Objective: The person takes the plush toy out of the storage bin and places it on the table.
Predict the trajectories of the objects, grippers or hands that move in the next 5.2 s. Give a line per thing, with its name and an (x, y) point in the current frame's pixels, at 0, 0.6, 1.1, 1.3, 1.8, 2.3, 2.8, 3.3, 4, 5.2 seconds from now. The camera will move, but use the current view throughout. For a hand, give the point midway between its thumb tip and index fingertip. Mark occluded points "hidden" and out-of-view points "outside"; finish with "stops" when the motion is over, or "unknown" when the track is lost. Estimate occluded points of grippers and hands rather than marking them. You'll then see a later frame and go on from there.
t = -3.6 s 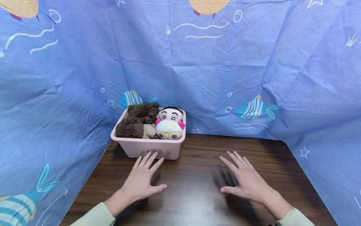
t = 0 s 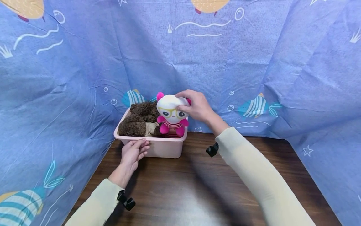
pink and white panda plush with yellow glasses: (173, 115) (196, 106) (207, 121) (207, 127) (203, 129) (204, 126) (200, 128) (194, 121) stops
Shin-chan boy plush in striped shirt: (170, 116) (170, 116) (170, 116) (170, 116) (170, 116) (170, 116) (170, 116) (170, 116) (170, 116) (160, 120)
right hand: (176, 102) (205, 96) (216, 111) (216, 117) (212, 121) (214, 118) (216, 117) (209, 111) (180, 111) (168, 119)

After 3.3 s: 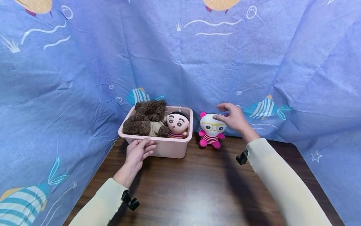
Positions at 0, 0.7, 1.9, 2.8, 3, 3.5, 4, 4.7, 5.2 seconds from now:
Shin-chan boy plush in striped shirt: (177, 124) (177, 124) (174, 125) (173, 126) (172, 125) (175, 122) (174, 117) (188, 108) (211, 114)
right hand: (216, 112) (186, 111) (173, 119) (171, 119) (172, 117) (175, 111) (179, 104) (196, 94) (221, 100)

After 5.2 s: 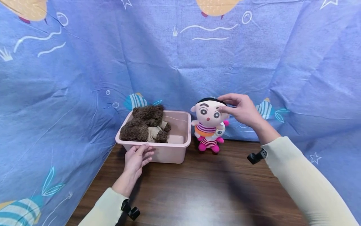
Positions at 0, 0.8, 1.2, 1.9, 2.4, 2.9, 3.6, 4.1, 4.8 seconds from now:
Shin-chan boy plush in striped shirt: (209, 118) (239, 132) (245, 137) (249, 140) (249, 139) stops
right hand: (219, 104) (251, 118) (254, 124) (256, 129) (257, 128) (258, 127) (257, 125) (239, 122) (192, 119)

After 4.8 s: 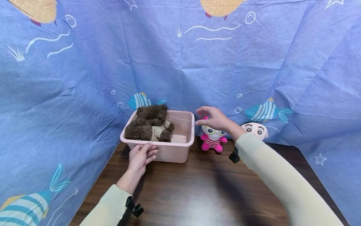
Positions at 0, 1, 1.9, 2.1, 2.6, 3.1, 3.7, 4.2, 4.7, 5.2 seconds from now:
brown teddy bear in beige shirt: (147, 132) (147, 132) (141, 131) (141, 130) (141, 129) (145, 127) (149, 123) (157, 116) (165, 108) (195, 104)
right hand: (196, 118) (145, 123) (141, 126) (143, 126) (142, 123) (145, 118) (150, 113) (161, 98) (174, 87) (209, 80)

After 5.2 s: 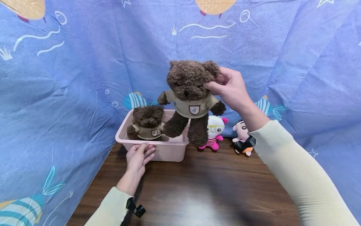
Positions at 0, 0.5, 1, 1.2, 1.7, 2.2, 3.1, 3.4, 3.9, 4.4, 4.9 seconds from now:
brown teddy bear in beige shirt: (191, 102) (217, 120) (217, 147) (216, 156) (214, 169) (212, 172) (213, 170) (213, 169) (213, 168) (213, 167) (212, 165)
right hand: (204, 79) (234, 101) (234, 131) (231, 139) (228, 151) (227, 160) (227, 152) (227, 151) (228, 151) (230, 147) (227, 140)

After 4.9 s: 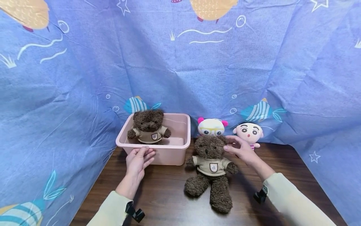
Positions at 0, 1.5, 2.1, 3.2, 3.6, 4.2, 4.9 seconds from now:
right hand: (226, 143) (224, 145) (226, 151) (225, 142) (225, 138) (207, 121) (165, 112)

